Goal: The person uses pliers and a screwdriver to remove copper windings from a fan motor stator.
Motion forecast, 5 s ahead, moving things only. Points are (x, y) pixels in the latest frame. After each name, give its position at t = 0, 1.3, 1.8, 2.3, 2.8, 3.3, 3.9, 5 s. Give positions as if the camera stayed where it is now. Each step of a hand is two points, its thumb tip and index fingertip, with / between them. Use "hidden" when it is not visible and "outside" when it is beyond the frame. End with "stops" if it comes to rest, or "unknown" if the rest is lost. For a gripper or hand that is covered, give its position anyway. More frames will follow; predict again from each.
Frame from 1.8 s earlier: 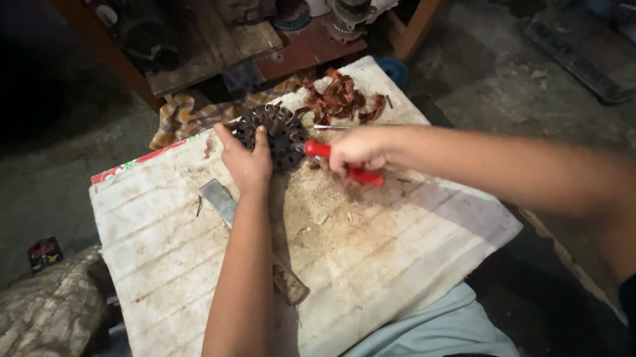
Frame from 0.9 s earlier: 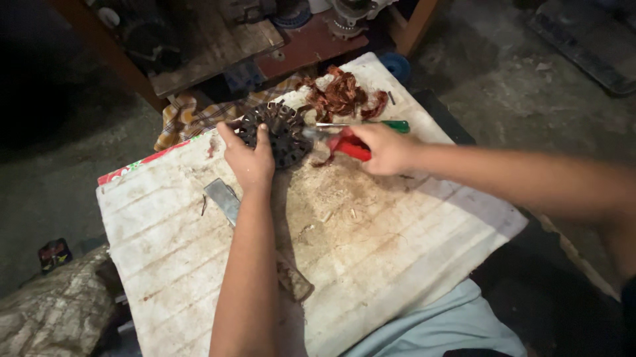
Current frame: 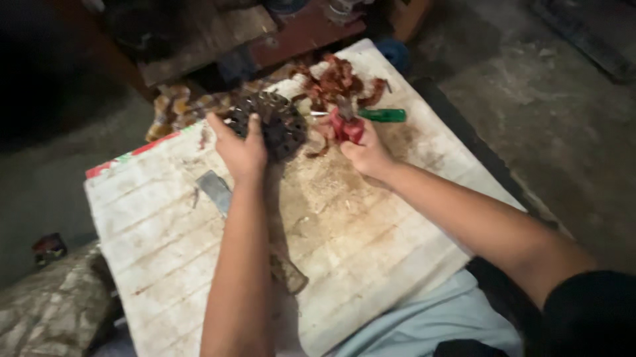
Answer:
red-handled cutting pliers: (347, 127) (324, 152) (325, 151) (323, 149) (317, 140) (325, 162) (318, 148) (327, 156)
right hand: (342, 148)/(330, 128) (340, 164)/(315, 166) (339, 158)/(322, 163) (339, 158)/(319, 164) (328, 149)/(316, 157) (344, 170)/(330, 164) (329, 170)/(314, 169) (345, 182)/(331, 163)

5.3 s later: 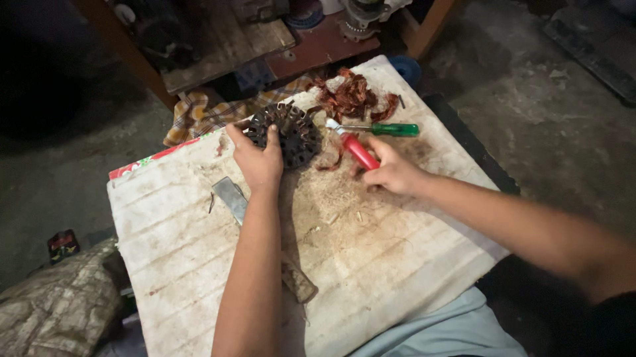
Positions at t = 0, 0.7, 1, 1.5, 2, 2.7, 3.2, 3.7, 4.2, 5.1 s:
red-handled cutting pliers: (357, 150) (341, 166) (341, 158) (339, 154) (335, 154) (342, 160) (336, 148) (338, 148) (348, 163) (341, 163)
left hand: (272, 127)/(243, 124) (268, 125)/(243, 123) (270, 126)/(242, 123) (271, 128)/(244, 122) (272, 128)/(248, 122) (269, 126)/(248, 121) (271, 127)/(244, 119) (272, 126)/(250, 122) (272, 121)/(242, 115) (272, 123)/(256, 109)
right hand: (363, 189)/(349, 155) (355, 185)/(330, 180) (352, 177)/(333, 172) (350, 171)/(336, 164) (353, 172)/(341, 156) (356, 165)/(326, 174) (344, 162)/(330, 170) (370, 169)/(366, 158) (363, 180)/(340, 180) (354, 177)/(333, 177)

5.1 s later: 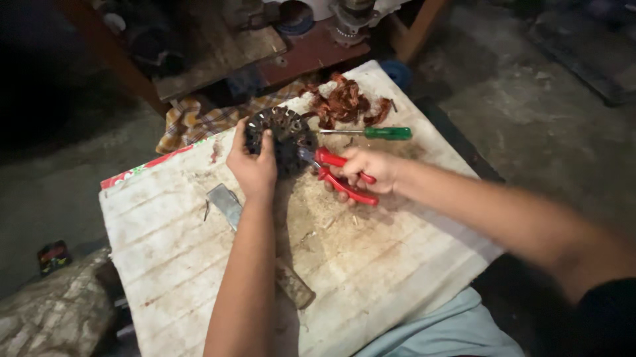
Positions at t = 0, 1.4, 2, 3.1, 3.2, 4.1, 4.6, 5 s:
right hand: (349, 184)/(328, 183) (361, 178)/(346, 159) (346, 176)/(324, 172) (355, 187)/(328, 179) (358, 185)/(344, 183) (350, 181)/(326, 191) (344, 179)/(324, 191) (347, 162)/(328, 179)

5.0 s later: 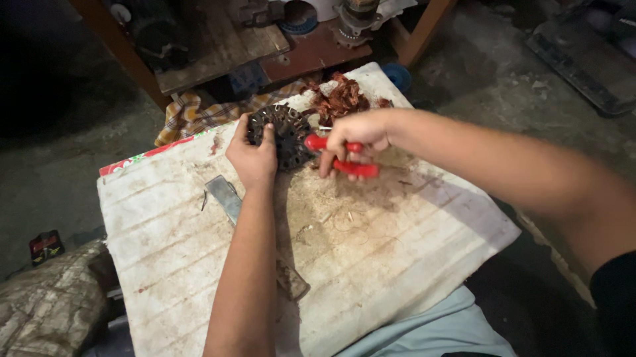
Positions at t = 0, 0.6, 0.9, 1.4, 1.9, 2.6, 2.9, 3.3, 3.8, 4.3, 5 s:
red-handled cutting pliers: (334, 155) (310, 158) (343, 156) (353, 150) (346, 161) (338, 150) (337, 156) (326, 158) (338, 162) (334, 148) (331, 160)
right hand: (347, 153)/(328, 171) (336, 185)/(331, 173) (355, 176)/(349, 159) (363, 170)/(364, 166) (364, 169)/(333, 172) (347, 148)/(323, 162) (353, 166)/(335, 167) (332, 196)/(330, 183) (355, 173)/(319, 174) (343, 164)/(331, 173) (338, 189)/(335, 172)

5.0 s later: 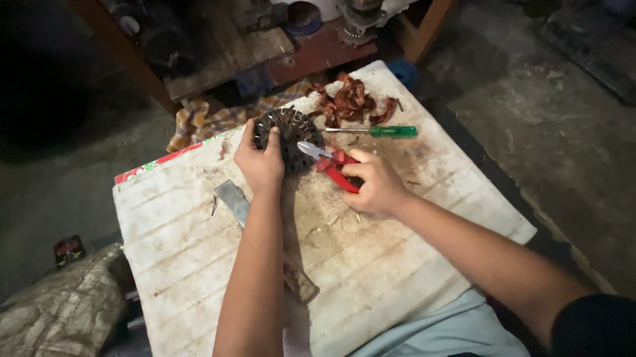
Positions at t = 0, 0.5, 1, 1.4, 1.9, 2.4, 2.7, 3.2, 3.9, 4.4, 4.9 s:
red-handled cutting pliers: (335, 166) (349, 153) (355, 148) (342, 194) (347, 197) stops
green-handled screwdriver: (372, 131) (372, 131) (372, 131) (372, 131) (379, 136) (351, 159) (350, 158) (345, 158) (343, 152) (345, 154) (349, 161)
right hand: (343, 194)/(340, 176) (351, 181)/(361, 173) (358, 178)/(360, 170) (359, 218)/(357, 207) (396, 146)/(399, 134) (366, 168)/(363, 156) (358, 168)/(353, 152) (345, 158)/(338, 156) (361, 173)/(338, 152) (349, 155)/(333, 150) (350, 160)/(335, 175)

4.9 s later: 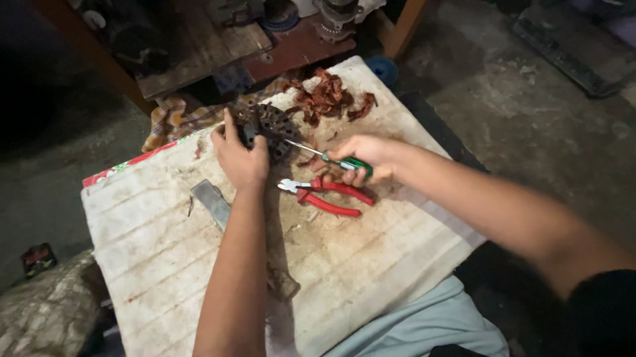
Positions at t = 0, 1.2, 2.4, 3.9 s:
green-handled screwdriver: (327, 157) (324, 143) (329, 152) (327, 151)
left hand: (260, 136)/(226, 110) (240, 122)/(228, 123) (245, 124)/(226, 120) (245, 126)/(223, 118)
right hand: (327, 156)/(313, 172) (344, 159)/(327, 141) (332, 160)/(328, 144) (330, 159)/(326, 148)

